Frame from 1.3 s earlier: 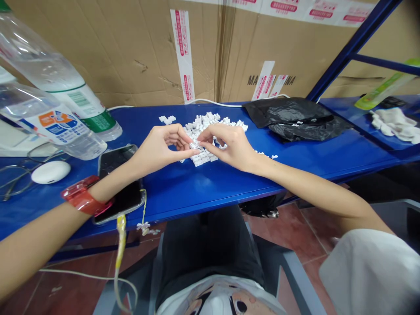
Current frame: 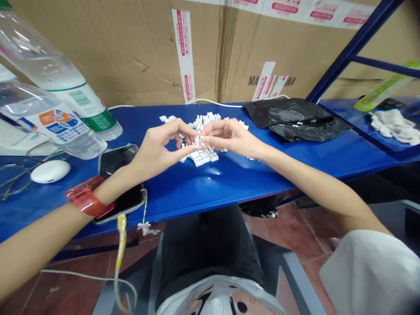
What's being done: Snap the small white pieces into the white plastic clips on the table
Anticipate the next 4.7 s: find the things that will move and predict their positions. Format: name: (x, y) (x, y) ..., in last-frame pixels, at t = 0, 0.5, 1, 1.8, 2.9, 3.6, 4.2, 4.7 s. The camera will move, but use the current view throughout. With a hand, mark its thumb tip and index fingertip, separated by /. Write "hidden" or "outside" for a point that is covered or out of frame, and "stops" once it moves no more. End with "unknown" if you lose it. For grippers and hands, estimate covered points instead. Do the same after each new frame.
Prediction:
white plastic clip: (198, 141) (190, 133) (196, 140) (195, 140) (195, 141) (193, 142) stops
left hand: (201, 147)/(196, 140) (199, 143)/(188, 135) (202, 148)/(190, 138) (205, 148)/(191, 141) (210, 151)/(193, 142) (211, 150)/(193, 144) (201, 145)/(195, 139) (195, 141)/(195, 139)
right hand: (200, 142)/(205, 142) (247, 154)/(246, 153) (215, 138)/(220, 137) (191, 140)/(203, 141) (192, 143)/(203, 146) (192, 143)/(200, 147) (192, 141)/(200, 135) (192, 140)/(202, 142)

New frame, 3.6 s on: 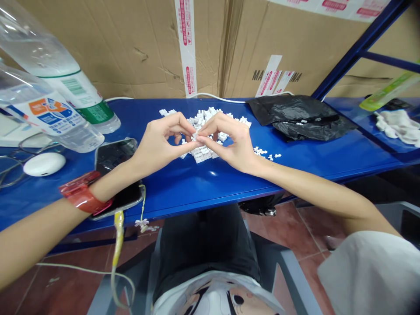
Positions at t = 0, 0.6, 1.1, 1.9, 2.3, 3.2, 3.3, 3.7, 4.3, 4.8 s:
white plastic clip: hidden hidden hidden hidden hidden (163, 113) (163, 113) (165, 117) (174, 114) (181, 111)
left hand: (213, 146)/(194, 140) (202, 141)/(196, 135) (196, 137)/(197, 134) (195, 136)/(199, 133) (197, 138)/(197, 136) (171, 125)/(165, 106) (172, 124)/(167, 109) (171, 118)/(166, 117) (181, 118)/(177, 114) (185, 117)/(178, 95)
right hand: (193, 139)/(201, 143) (193, 137)/(201, 130) (193, 135)/(203, 138) (195, 136)/(205, 134) (193, 137)/(204, 138) (205, 137)/(212, 134) (214, 132)/(219, 128) (249, 141)/(251, 138) (231, 131)/(228, 129) (183, 108)/(184, 110)

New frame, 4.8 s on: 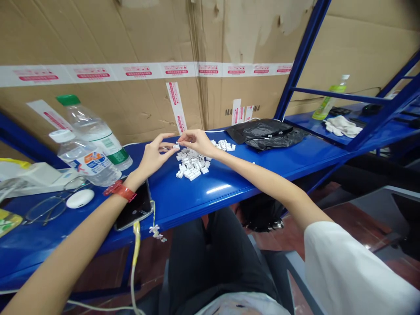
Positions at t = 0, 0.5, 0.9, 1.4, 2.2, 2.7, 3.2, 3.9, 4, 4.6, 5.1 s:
white plastic clip: hidden hidden hidden hidden (160, 138) (171, 142) (180, 149) (182, 154) (184, 152) hidden hidden
left hand: (181, 149)/(175, 136) (181, 151)/(178, 135) (180, 151)/(178, 136) (177, 146)/(178, 145) (160, 139)/(160, 137) (172, 145)/(173, 142) (182, 150)/(185, 150) (184, 154)/(186, 153) (184, 155)/(186, 153) (165, 149)/(164, 145) (168, 147)/(169, 147)
right hand: (178, 143)/(180, 144) (181, 145)/(181, 147) (181, 148)/(182, 151) (198, 134)/(198, 135) (237, 163)/(230, 168) (202, 148)/(204, 151) (184, 148)/(182, 150) (187, 156)/(183, 153) (193, 154)/(191, 151) (220, 161)/(219, 163) (213, 157)/(213, 159)

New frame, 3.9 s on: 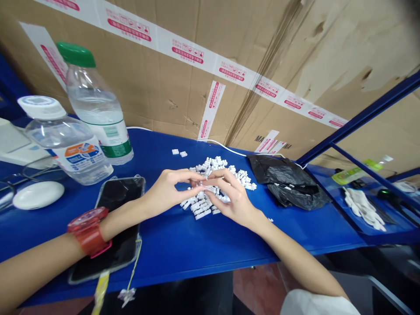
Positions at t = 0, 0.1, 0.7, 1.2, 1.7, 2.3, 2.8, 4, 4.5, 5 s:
white plastic clip: (175, 151) (175, 151) (175, 151) (179, 153) (213, 187) (210, 186) (213, 188) stops
left hand: (203, 186)/(205, 183) (203, 186)/(205, 183) (178, 157)/(177, 148) (183, 158)/(183, 155) (212, 193)/(216, 186) (212, 194)/(213, 191) (211, 194)/(215, 185) (208, 191)/(210, 186) (210, 195)/(212, 192) (212, 196)/(213, 190)
right hand: (207, 191)/(203, 186) (214, 190)/(212, 183) (234, 199)/(234, 203) (231, 194)/(231, 198) (218, 190)/(217, 192) (216, 191)/(210, 192) (221, 199)/(217, 199) (224, 192)/(221, 194) (216, 191)/(213, 194) (215, 192)/(214, 194)

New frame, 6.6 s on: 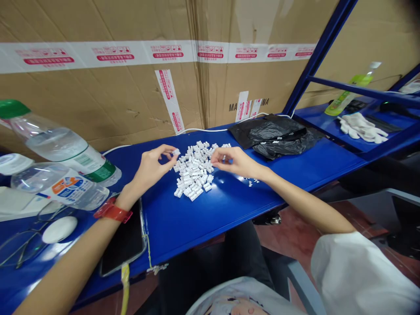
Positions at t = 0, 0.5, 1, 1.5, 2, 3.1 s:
white plastic clip: (176, 152) (186, 157) stops
left hand: (176, 157)/(177, 152) (188, 160)/(190, 155) (189, 162)/(193, 160) (189, 162)/(192, 157) (190, 162)/(192, 157) (194, 162)/(193, 156)
right hand: (213, 165)/(213, 167) (190, 157)/(190, 159) (188, 158)/(192, 156) (239, 173)/(239, 173) (216, 160)/(215, 165) (191, 159)/(189, 160)

